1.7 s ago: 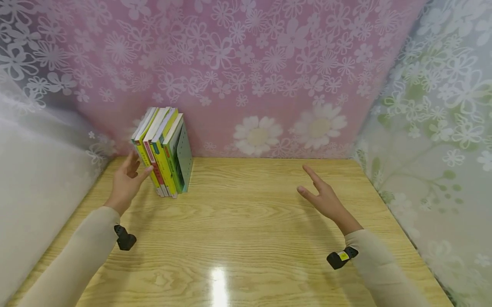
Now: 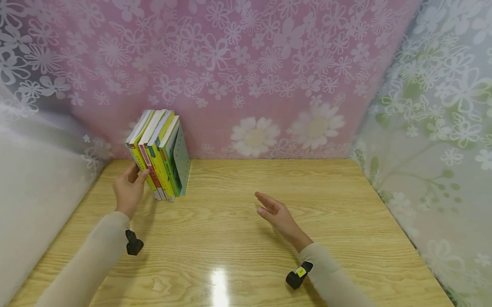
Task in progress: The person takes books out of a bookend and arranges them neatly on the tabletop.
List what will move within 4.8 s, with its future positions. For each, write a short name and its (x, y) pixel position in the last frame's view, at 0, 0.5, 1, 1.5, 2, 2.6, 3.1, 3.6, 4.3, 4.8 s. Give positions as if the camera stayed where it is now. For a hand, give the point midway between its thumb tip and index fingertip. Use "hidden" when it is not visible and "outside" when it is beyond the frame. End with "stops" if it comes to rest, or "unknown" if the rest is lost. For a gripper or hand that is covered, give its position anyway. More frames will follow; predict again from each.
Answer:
light green picture book: (142, 155) (145, 156) (144, 158) (143, 161) (139, 170) (129, 188) (111, 196) (133, 200) (198, 202) (213, 203)
left hand: (150, 162) (153, 164) (154, 165) (152, 169) (144, 179) (117, 184) (91, 191) (104, 196) (172, 193) (190, 192)

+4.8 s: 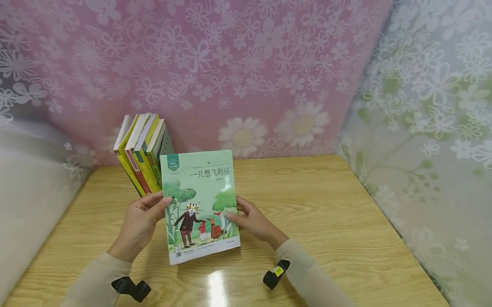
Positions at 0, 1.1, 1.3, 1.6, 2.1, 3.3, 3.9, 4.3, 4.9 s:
light green picture book: (200, 206) (211, 199) (213, 192) (214, 184) (210, 178) (219, 185) stops
left hand: (176, 195) (187, 190) (187, 192) (181, 193) (160, 196) (136, 177) (137, 171) (141, 171) (143, 172)
right hand: (231, 204) (237, 198) (239, 193) (239, 186) (234, 179) (241, 185) (245, 191) stops

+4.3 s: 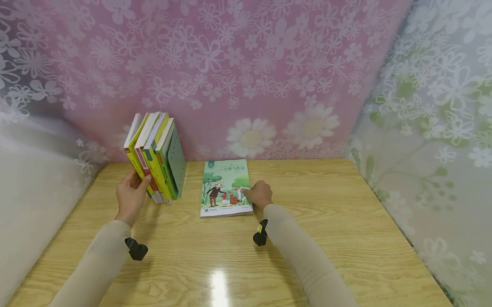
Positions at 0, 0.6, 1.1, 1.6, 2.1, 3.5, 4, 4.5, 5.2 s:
yellow folk tales book: (139, 159) (141, 160) (141, 162) (139, 166) (136, 172) (122, 197) (120, 205) (142, 207) (186, 209)
left hand: (150, 169) (151, 170) (152, 171) (149, 178) (145, 186) (118, 209) (111, 217) (127, 216) (166, 210)

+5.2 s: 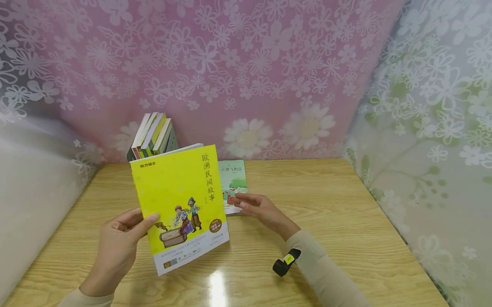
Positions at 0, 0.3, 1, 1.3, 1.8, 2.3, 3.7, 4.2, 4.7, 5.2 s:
yellow folk tales book: (182, 207) (195, 208) (208, 207) (210, 206) (215, 205) (218, 206) (220, 187) (220, 180) (222, 178) (223, 184)
left hand: (163, 208) (175, 206) (189, 199) (191, 198) (196, 195) (199, 195) (157, 186) (154, 175) (152, 170) unknown
right hand: (242, 199) (240, 200) (242, 204) (243, 203) (245, 202) (244, 206) (245, 189) (244, 182) stops

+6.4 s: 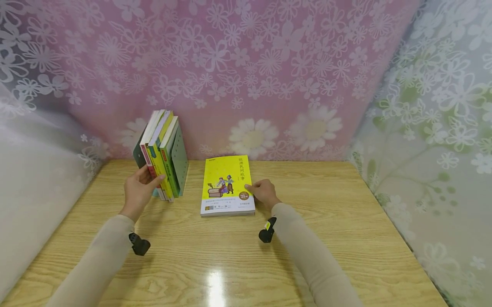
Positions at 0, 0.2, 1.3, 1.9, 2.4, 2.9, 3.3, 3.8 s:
pink and white Greek myths book: (151, 157) (149, 157) (150, 158) (148, 161) (147, 165) (144, 171) (141, 175) (136, 184)
left hand: (163, 168) (163, 169) (162, 173) (161, 182) (160, 184) (155, 189) (150, 192) (139, 199)

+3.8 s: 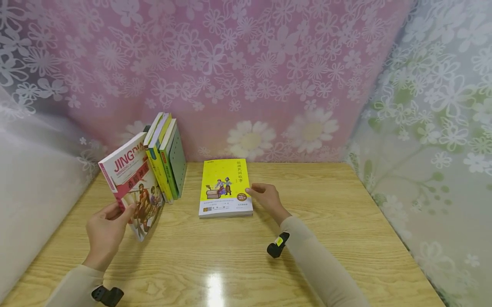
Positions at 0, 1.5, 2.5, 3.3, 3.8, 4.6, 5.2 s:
pink and white Greek myths book: (135, 185) (140, 218) (164, 217) (203, 213) (213, 210) (218, 205) (220, 198)
left hand: (138, 201) (128, 219) (147, 221) (182, 215) (193, 209) (196, 205) (192, 198)
right hand: (254, 186) (246, 194) (245, 195) (241, 199) (242, 202) (243, 203) (247, 196)

